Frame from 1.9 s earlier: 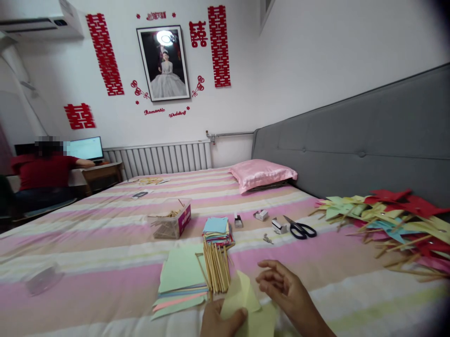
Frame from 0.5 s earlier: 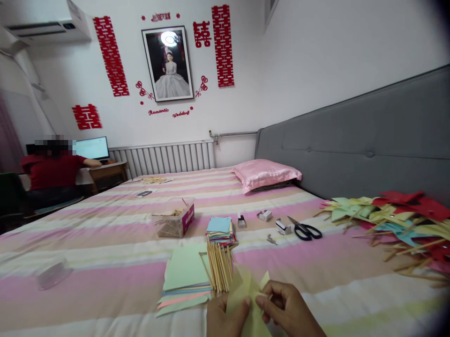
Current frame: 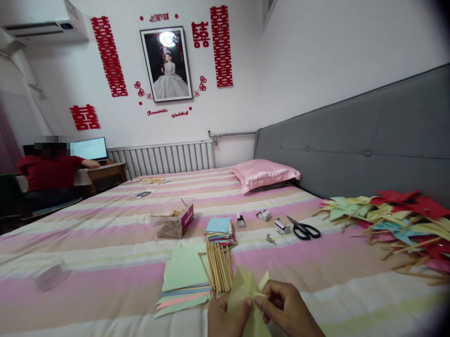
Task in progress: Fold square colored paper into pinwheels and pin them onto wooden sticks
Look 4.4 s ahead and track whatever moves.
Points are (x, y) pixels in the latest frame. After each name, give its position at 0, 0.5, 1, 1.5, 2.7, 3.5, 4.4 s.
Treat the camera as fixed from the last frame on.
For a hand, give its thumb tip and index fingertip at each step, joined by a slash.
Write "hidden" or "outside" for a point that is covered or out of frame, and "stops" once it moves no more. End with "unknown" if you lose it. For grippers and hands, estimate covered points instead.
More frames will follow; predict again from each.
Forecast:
pale yellow paper pinwheel: (250, 300) (251, 300) (250, 300) (250, 297) (254, 303) (236, 297) (243, 293)
left hand: (251, 295)/(251, 307) (253, 296)/(252, 302) (253, 296)/(251, 302) (250, 292)/(248, 291) (258, 303)/(257, 301) (235, 288)/(237, 289) (247, 292)/(247, 299)
right hand: (253, 296)/(265, 308) (253, 296)/(267, 309) (253, 298)/(266, 309) (260, 291)/(263, 264) (258, 301)/(256, 271) (256, 324)/(245, 317) (252, 292)/(260, 307)

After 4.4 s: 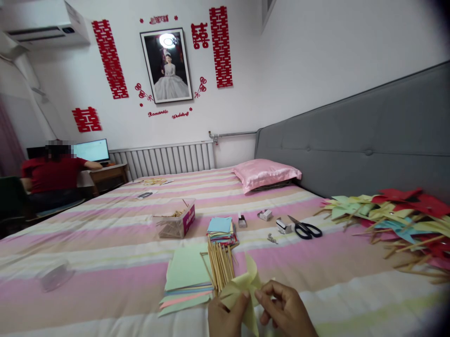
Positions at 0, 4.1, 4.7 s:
left hand: (248, 290)/(248, 298) (240, 287)/(240, 302) (248, 288)/(248, 300)
right hand: (254, 290)/(261, 305) (246, 306)/(251, 318) (253, 291)/(257, 304)

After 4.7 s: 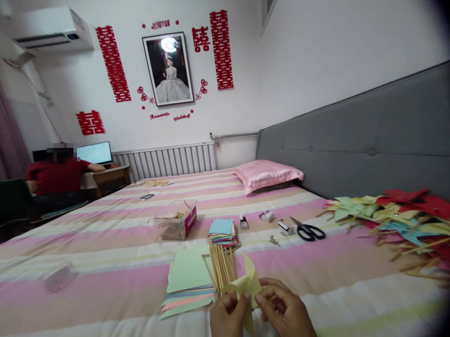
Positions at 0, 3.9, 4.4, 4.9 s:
right hand: (256, 294)/(259, 307) (273, 277)/(274, 282) (275, 276)/(273, 278) (276, 280)/(275, 279)

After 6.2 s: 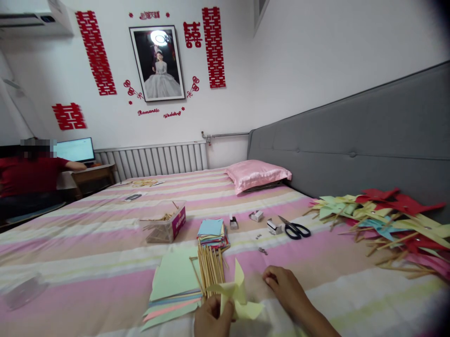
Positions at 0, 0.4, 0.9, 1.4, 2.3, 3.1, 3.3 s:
pale yellow paper pinwheel: (236, 296) (237, 296) (238, 295) (236, 294) (242, 289) stops
small metal thumbtack: hidden hidden (269, 279) (261, 274) (243, 300) hidden hidden
left hand: (231, 298)/(234, 310) (232, 299)/(234, 307) (234, 297)/(235, 310) (232, 296)/(235, 305) (242, 296)/(246, 307) stops
right hand: (263, 275)/(266, 281) (265, 271)/(266, 274) (267, 274)/(269, 277) (266, 274)/(263, 278) (246, 297)/(246, 305) stops

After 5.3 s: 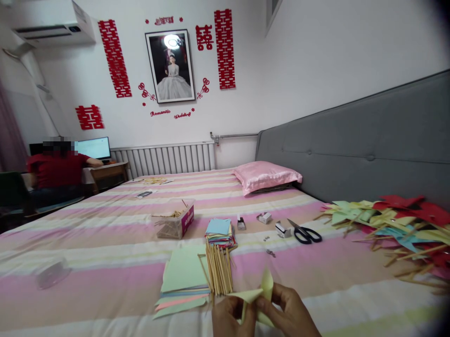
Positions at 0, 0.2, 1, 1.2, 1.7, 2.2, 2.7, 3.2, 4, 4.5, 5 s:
pale yellow paper pinwheel: (257, 298) (258, 298) (260, 292) (262, 288) (272, 285) (274, 284) stops
left hand: (254, 297)/(257, 314) (253, 298)/(256, 313) (260, 301)/(260, 312) (257, 297)/(257, 303) (216, 284)/(229, 282) (225, 284)/(230, 284) (224, 276)/(223, 278) (216, 272)/(218, 275) (215, 278)/(215, 279) (215, 277)/(215, 283) (213, 275)/(217, 281)
right hand: (256, 297)/(252, 299) (256, 297)/(252, 299) (256, 295)/(254, 295) (259, 291)/(256, 288) (270, 282)/(265, 283) (271, 280)/(267, 281) stops

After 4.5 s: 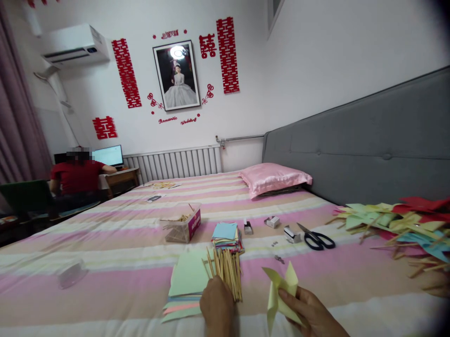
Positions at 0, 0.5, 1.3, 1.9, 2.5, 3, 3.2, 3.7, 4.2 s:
pale yellow paper pinwheel: (281, 291) (283, 291) (280, 308) (277, 316) (271, 315) (272, 314) (272, 313) (273, 312) (279, 291)
wooden stick: hidden hidden (247, 293) (251, 301) stops
left hand: (221, 282)/(222, 288) (219, 280)/(224, 286) (239, 293)/(238, 308) (242, 298)/(238, 313) (243, 299)/(239, 313) (242, 299)/(238, 312) (242, 299)/(238, 313) (243, 300)/(237, 314) (248, 301)/(245, 313)
right hand: (279, 291)/(276, 291) (280, 289)/(275, 289) (284, 304)/(282, 304) (282, 313)/(279, 309) (282, 317)/(277, 308) (283, 315)/(279, 307) (283, 314)/(282, 307) (285, 311)/(290, 307) (281, 290)/(286, 279)

